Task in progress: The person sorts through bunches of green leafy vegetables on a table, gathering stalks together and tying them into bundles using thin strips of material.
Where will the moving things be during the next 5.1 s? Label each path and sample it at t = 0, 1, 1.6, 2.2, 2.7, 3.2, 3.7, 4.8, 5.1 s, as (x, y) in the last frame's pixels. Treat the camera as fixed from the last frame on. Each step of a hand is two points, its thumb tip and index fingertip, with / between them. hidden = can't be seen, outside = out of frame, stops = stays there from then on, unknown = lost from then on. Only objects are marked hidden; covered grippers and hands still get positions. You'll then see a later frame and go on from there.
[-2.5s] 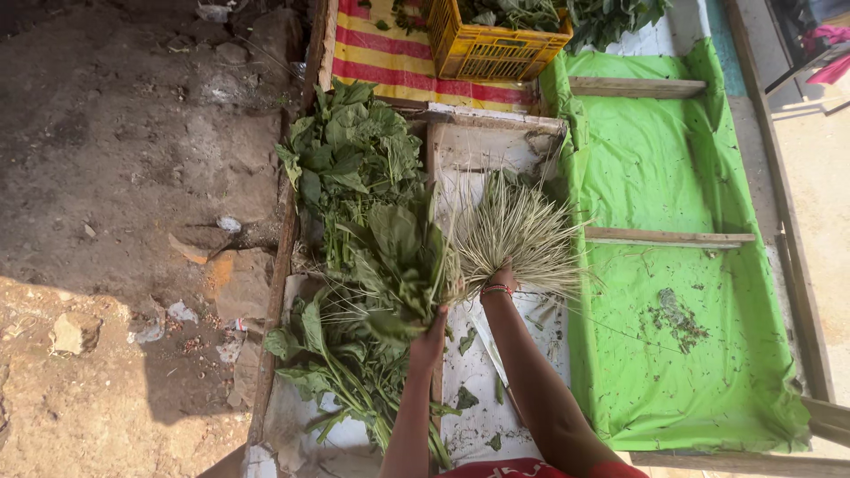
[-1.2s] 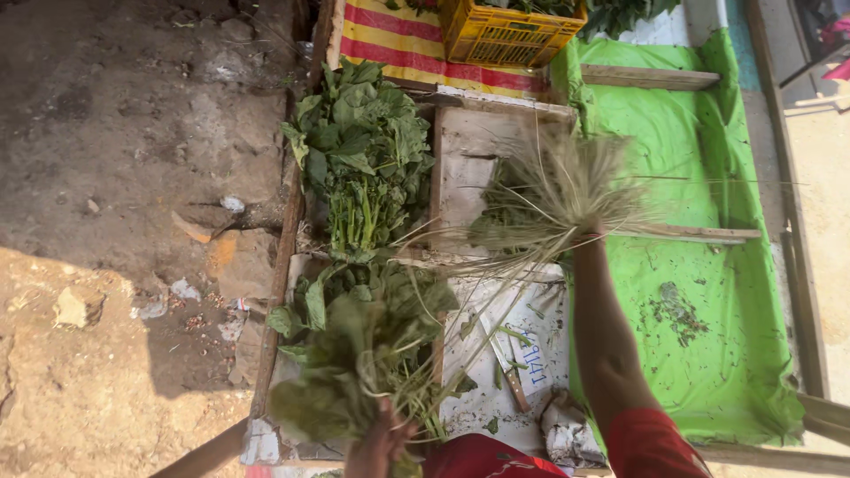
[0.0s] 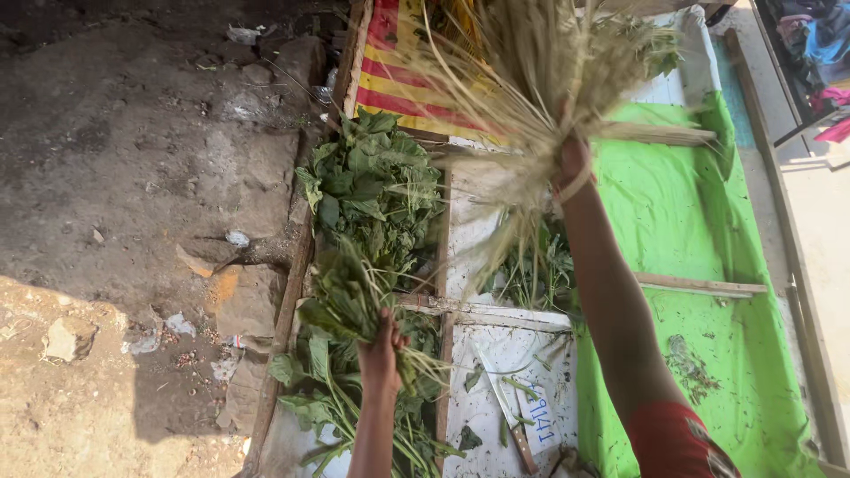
bundle of pale straw strips: (551, 86) (449, 116) stops
bunch of leafy greens: (356, 308) outside outside (347, 433) (351, 437) (349, 443) (325, 444) (332, 462) (359, 467)
single thin straw strip: hidden hidden hidden hidden hidden hidden (432, 382) (547, 474) (572, 466)
left hand: (385, 312)/(388, 315) outside outside (372, 434)/(383, 430) (385, 444)/(382, 436) (381, 446)/(386, 432) (337, 450)/(349, 441) (342, 457)/(357, 433) (366, 454)/(387, 448)
right hand: (570, 120)/(557, 112) (448, 393)/(426, 391) (536, 448)/(520, 441) (611, 393)/(590, 387) (513, 448)/(519, 422) (424, 475)/(421, 446) (465, 360)/(444, 363) (563, 474)/(545, 469) (583, 458)/(564, 455)

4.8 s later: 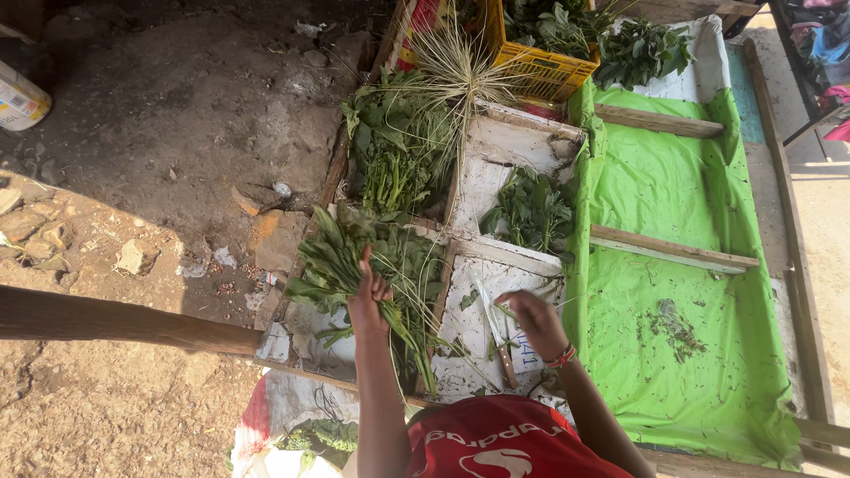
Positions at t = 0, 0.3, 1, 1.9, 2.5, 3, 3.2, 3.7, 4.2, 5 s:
bunch of leafy greens: (352, 272) (372, 257) (475, 304) (462, 313) (422, 310) (412, 326) (459, 338) (456, 306) (450, 314) (435, 300)
single thin straw strip: (511, 300) (526, 274) (425, 314) (475, 299) (444, 309) (430, 286) (468, 308) (452, 293) (443, 296) (397, 280)
left hand: (360, 267)/(372, 258) (378, 251)/(392, 244) (445, 282)/(487, 280) (472, 313)/(463, 295) (440, 308)/(426, 290) (445, 314)/(441, 302) (474, 336)/(467, 323) (455, 295)/(434, 276) (440, 307)/(426, 282) (394, 284)/(361, 268)
right hand: (523, 299)/(510, 298) (535, 269)/(520, 265) (464, 306)/(462, 295) (476, 304)/(460, 284) (471, 327)/(472, 327) (460, 339)/(467, 328) (475, 311)/(478, 305) (460, 292)/(458, 289) (446, 301)/(453, 299) (427, 311)/(436, 296)

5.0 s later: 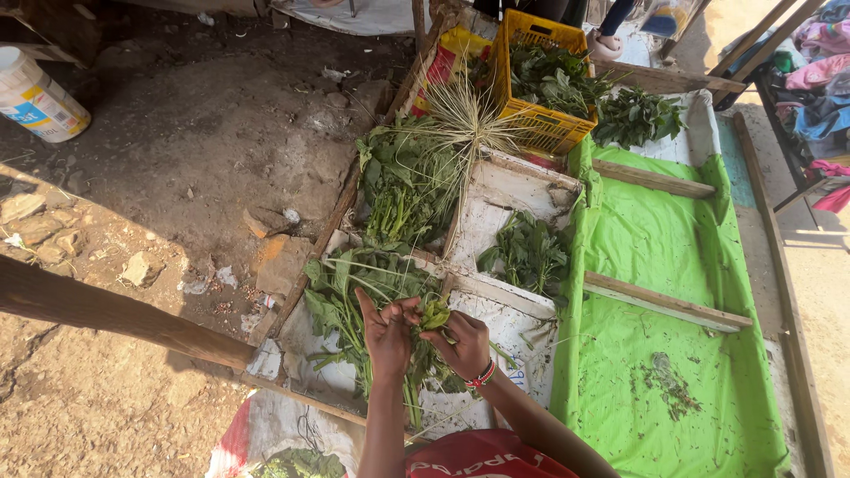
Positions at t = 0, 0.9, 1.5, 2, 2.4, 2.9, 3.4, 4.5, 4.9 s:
bunch of leafy greens: (432, 325) (404, 304) (439, 406) (438, 434) (440, 429) (446, 426) (448, 426) (451, 422) (457, 426)
single thin straw strip: (396, 303) (375, 298) (419, 347) (419, 377) (421, 379) (425, 371) (430, 370) (444, 377) (448, 380)
left hand: (393, 306)/(362, 289) (349, 281)/(363, 275) (414, 350)/(424, 349) (412, 384)/(422, 381) (409, 378)/(421, 378) (426, 380)/(434, 384) (432, 378)/(437, 374) (444, 392)/(438, 388) (440, 381)/(436, 372)
right hand: (423, 335)/(432, 321) (404, 332)/(413, 323) (432, 359)/(434, 365) (429, 395)/(428, 391) (431, 395)/(430, 390) (437, 378)/(435, 372) (434, 389)/(436, 379) (446, 381)/(451, 381) (454, 391)/(458, 388)

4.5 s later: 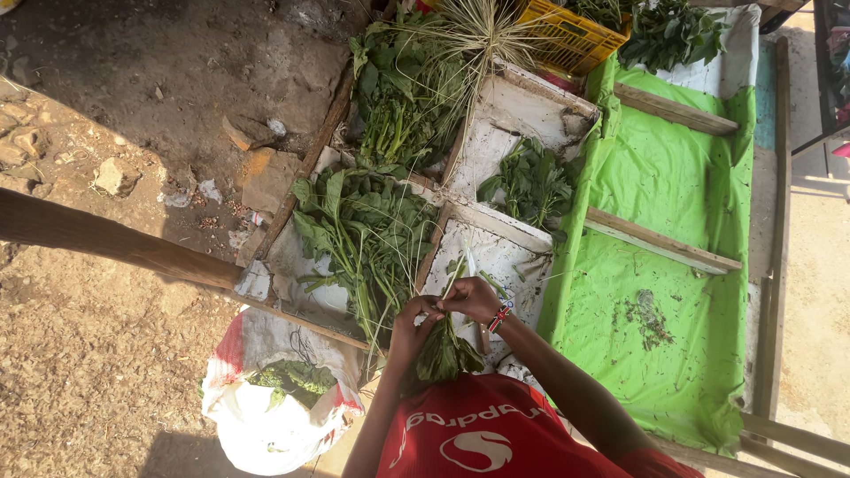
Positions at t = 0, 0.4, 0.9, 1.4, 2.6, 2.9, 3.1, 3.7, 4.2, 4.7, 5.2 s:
single thin straw strip: (441, 300) (444, 303) (437, 303) (433, 305) (431, 314) (431, 306) (436, 298) (453, 316) (451, 320) (452, 314) (440, 312)
left hand: (440, 314)/(435, 310) (437, 304)/(433, 295) (433, 302)/(430, 296) (428, 309)/(432, 302) (422, 310)/(421, 301) (424, 301)/(427, 299) (427, 295)/(427, 287) (434, 322)/(434, 308) (445, 330)/(450, 325) (442, 322)/(452, 322) (432, 314)/(423, 312)
right hand: (442, 304)/(447, 304) (450, 314)/(454, 311) (449, 316)/(445, 311) (444, 319)/(437, 315) (434, 324)/(429, 319) (433, 313)/(429, 308) (430, 292)/(431, 290) (447, 315)/(444, 316) (451, 317)/(444, 316) (444, 314)/(448, 313) (446, 323)/(441, 315)

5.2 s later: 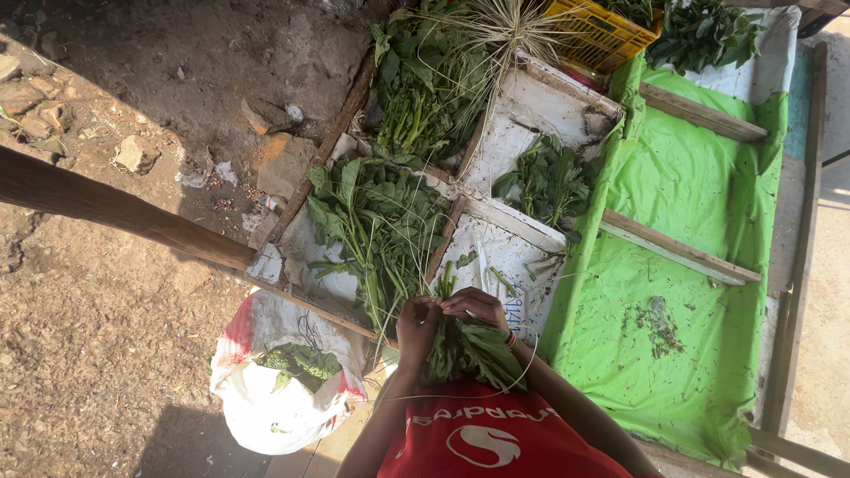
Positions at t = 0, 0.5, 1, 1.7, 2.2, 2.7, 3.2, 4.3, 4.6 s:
bunch of leafy greens: (462, 343) (461, 345) (462, 348) (461, 348) (457, 347) (458, 347) (448, 299) (481, 293) (464, 279)
single thin straw strip: (445, 305) (444, 308) (441, 310) (443, 309) (448, 304) (453, 305) (474, 303) (474, 245) (480, 245)
left hand: (437, 307)/(427, 304) (434, 309)/(435, 307) (434, 310)/(429, 312) (431, 306)/(429, 305) (430, 305)/(437, 306) (426, 296)/(430, 300) (455, 312)/(463, 310) (474, 281)/(479, 275) (458, 262)/(465, 257)
right hand: (451, 316)/(446, 308) (449, 321)/(446, 314) (448, 323)/(444, 316) (450, 320)/(444, 310) (469, 292)/(453, 298) (485, 284)/(471, 291) (489, 276)/(477, 285) (483, 261)/(472, 253) (466, 252)/(457, 238)

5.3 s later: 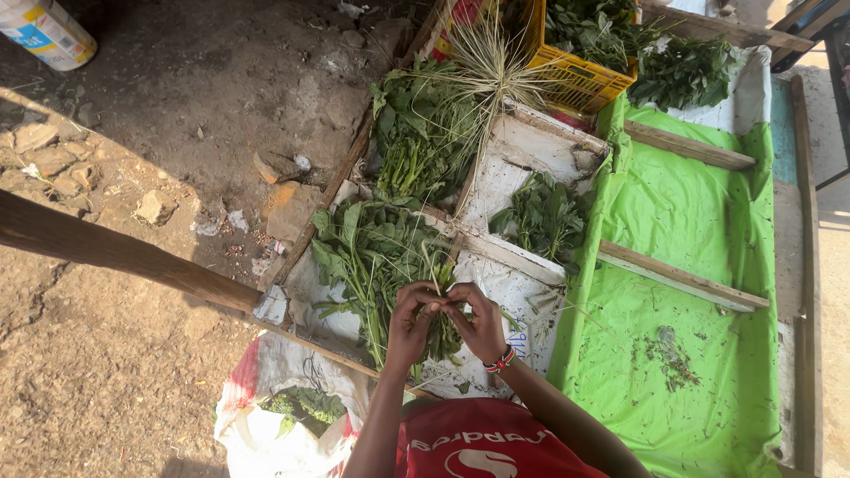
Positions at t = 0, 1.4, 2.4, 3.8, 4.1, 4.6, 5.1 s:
bunch of leafy greens: (442, 321) (443, 372) (444, 366) (450, 342) (459, 357) (441, 357) (424, 328)
single thin straw strip: (438, 289) (427, 338) (443, 342) (441, 350) (436, 357) (410, 333) hidden
left hand: (439, 305)/(443, 302) (424, 343)/(423, 333) (438, 345)/(437, 341) (396, 316)/(400, 351) (392, 318)/(400, 343) (407, 317)/(408, 333) (390, 325)/(389, 341)
right hand: (445, 308)/(451, 294) (430, 334)/(431, 327) (454, 348)/(449, 346) (475, 340)/(468, 340) (471, 343)/(464, 343) (502, 311)/(501, 304) (491, 356)/(505, 348)

